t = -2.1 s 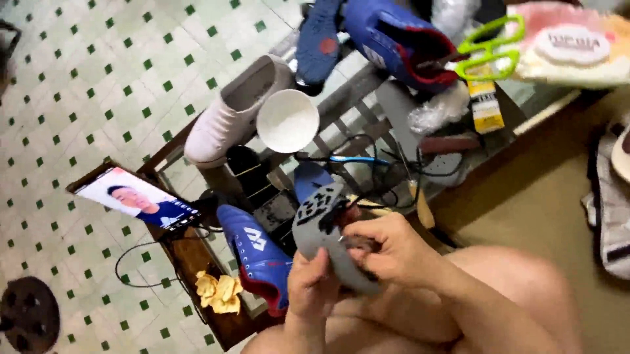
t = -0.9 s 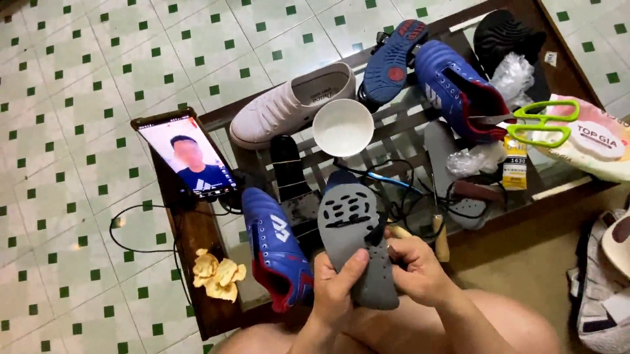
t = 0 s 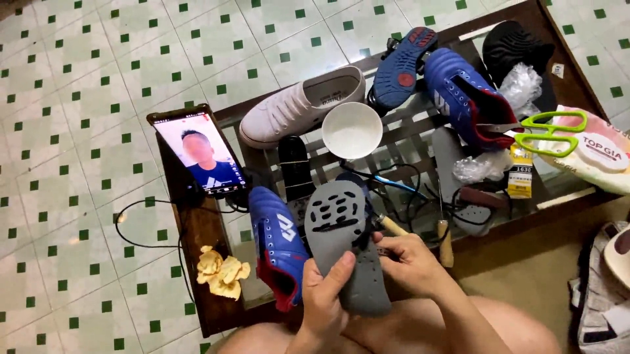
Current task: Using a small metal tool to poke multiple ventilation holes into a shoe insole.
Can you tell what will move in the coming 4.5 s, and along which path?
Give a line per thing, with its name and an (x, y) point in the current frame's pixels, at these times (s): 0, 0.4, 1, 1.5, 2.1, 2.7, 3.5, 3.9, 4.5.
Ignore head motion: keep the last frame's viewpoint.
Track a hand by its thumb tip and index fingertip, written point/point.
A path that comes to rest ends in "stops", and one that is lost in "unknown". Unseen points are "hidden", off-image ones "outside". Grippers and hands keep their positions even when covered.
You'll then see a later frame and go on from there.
gray perforated insole with black lace: (345, 246) (326, 245) (367, 251) (345, 243) (352, 255) (363, 261) (355, 252) (359, 270) (358, 273)
metal tweezers: (390, 254) (383, 247) (410, 267) (393, 262) (424, 249) (495, 254) (451, 257) (462, 263) (445, 271)
left hand: (350, 255)/(356, 236) (327, 256)/(324, 226) (372, 260)/(381, 251) (347, 251)/(350, 238) (358, 252)/(365, 253) (366, 251)/(372, 256) (365, 252)/(377, 250) (369, 266)/(369, 276) (369, 274)/(370, 284)
right hand: (374, 255)/(384, 268) (387, 254)/(379, 252) (385, 262)/(394, 282) (381, 260)/(406, 271) (404, 244)/(402, 240) (486, 251)/(446, 241) (447, 262)/(429, 252) (459, 272)/(440, 266) (445, 281)/(423, 276)

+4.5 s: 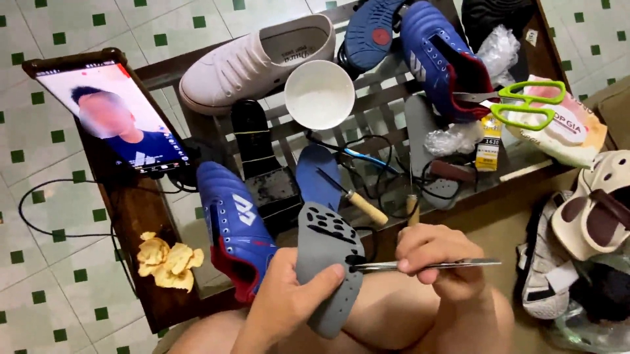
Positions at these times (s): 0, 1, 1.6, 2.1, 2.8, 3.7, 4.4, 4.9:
gray perforated insole with black lace: (329, 265) (338, 252) (322, 244) (335, 258) (333, 252) (339, 251) stops
metal tweezers: (426, 265) (438, 291) (449, 276) (431, 264) (422, 261) (437, 247) stops
left hand: (341, 266)/(342, 276) (351, 264)/(365, 270) (336, 243)/(350, 230) (343, 241)/(357, 230) (346, 241)/(359, 230) (353, 242)/(363, 236) (353, 242)/(365, 232) (356, 244)/(369, 237)
right hand: (426, 277)/(401, 269) (420, 298)/(396, 283) (434, 277)/(420, 261) (416, 261)/(404, 248) (416, 261)/(400, 248) (438, 248)/(415, 243) (443, 253)/(418, 244) (433, 249)/(414, 242)

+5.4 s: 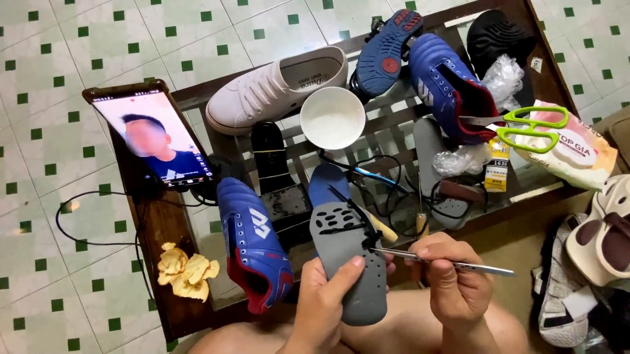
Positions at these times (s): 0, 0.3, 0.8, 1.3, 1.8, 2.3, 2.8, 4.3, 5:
gray perforated insole with black lace: (349, 263) (349, 260) (351, 260) (351, 261) (351, 259) (351, 257) (347, 253) (345, 248) (345, 248)
metal tweezers: (442, 262) (440, 261) (442, 262) (438, 251) (435, 242) (428, 235) (421, 229) (414, 220) (413, 219)
left hand: (363, 256)/(379, 254) (364, 258)/(379, 249) (367, 260)/(381, 251) (365, 261)/(376, 250) (366, 260)/(378, 246) (363, 257)/(375, 244) (361, 250)/(373, 242) (360, 244)/(370, 233) (361, 244)/(371, 233)
right hand: (439, 264)/(422, 256) (436, 266)/(420, 257) (437, 268)/(419, 258) (437, 255)/(420, 249) (436, 242)/(420, 237) (430, 232)/(415, 233) (422, 224)/(407, 226) (408, 218)/(394, 224) (407, 218)/(393, 223)

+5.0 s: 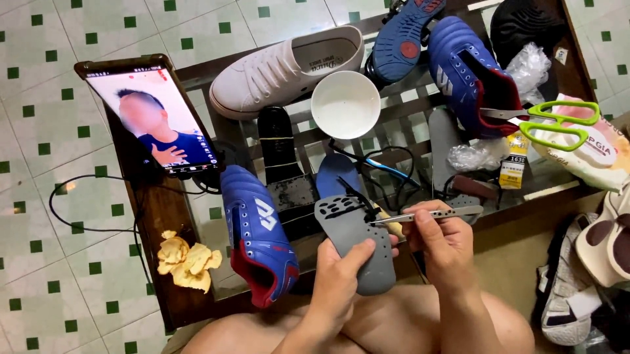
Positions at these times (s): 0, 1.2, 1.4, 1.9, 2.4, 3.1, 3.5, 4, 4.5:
gray perforated insole with black lace: (355, 243) (352, 241) (353, 243) (359, 247) (364, 252) stops
metal tweezers: (427, 215) (421, 214) (423, 214) (432, 217) (459, 251) (480, 279) (475, 280) (468, 281) (467, 278)
left hand: (372, 239)/(382, 228) (369, 238)/(380, 227) (370, 240)/(381, 228) (375, 244)/(386, 234) (384, 260)/(392, 241) (386, 265)/(397, 256) (383, 266)/(395, 255) (381, 264)/(390, 249) (383, 266)/(391, 248)
right hand: (421, 214)/(405, 218) (417, 212)/(401, 217) (418, 213)/(404, 214) (424, 217)/(419, 214) (444, 248)/(433, 241) (466, 283)/(452, 263) (458, 282)/(447, 264) (456, 285)/(438, 268) (456, 281)/(439, 271)

